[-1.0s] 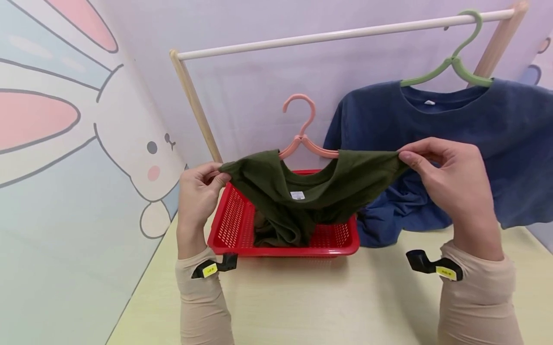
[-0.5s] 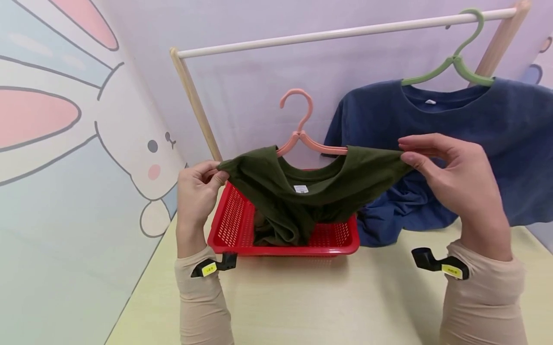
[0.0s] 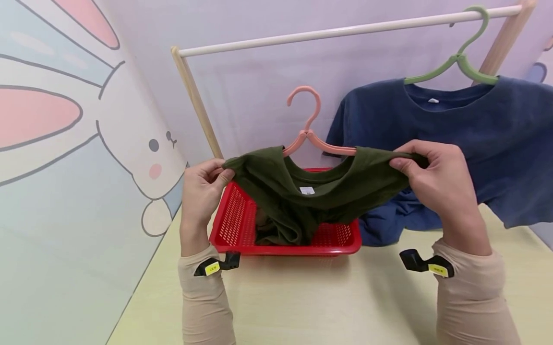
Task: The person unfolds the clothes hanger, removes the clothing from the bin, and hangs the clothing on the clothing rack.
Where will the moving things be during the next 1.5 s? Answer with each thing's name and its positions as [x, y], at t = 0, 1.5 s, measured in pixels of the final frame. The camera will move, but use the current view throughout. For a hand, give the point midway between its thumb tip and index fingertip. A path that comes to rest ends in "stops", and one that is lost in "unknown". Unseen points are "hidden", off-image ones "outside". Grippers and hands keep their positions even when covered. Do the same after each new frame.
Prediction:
olive green shirt: [311, 202] [324, 177]
pink clothes hanger: [307, 133] [341, 94]
left hand: [233, 169] [219, 167]
right hand: [395, 160] [423, 144]

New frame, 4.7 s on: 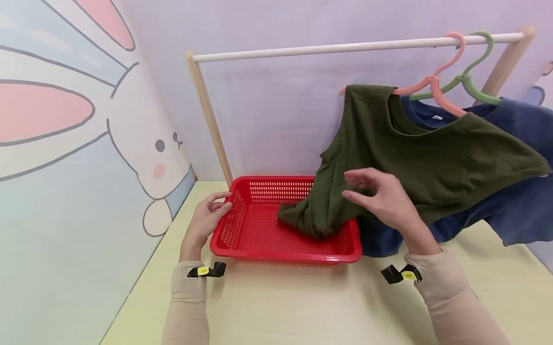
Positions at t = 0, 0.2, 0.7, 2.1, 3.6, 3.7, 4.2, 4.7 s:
right hand: [347, 187] [346, 199] [347, 207] [410, 161] [350, 215] [351, 216] [356, 214] [383, 187]

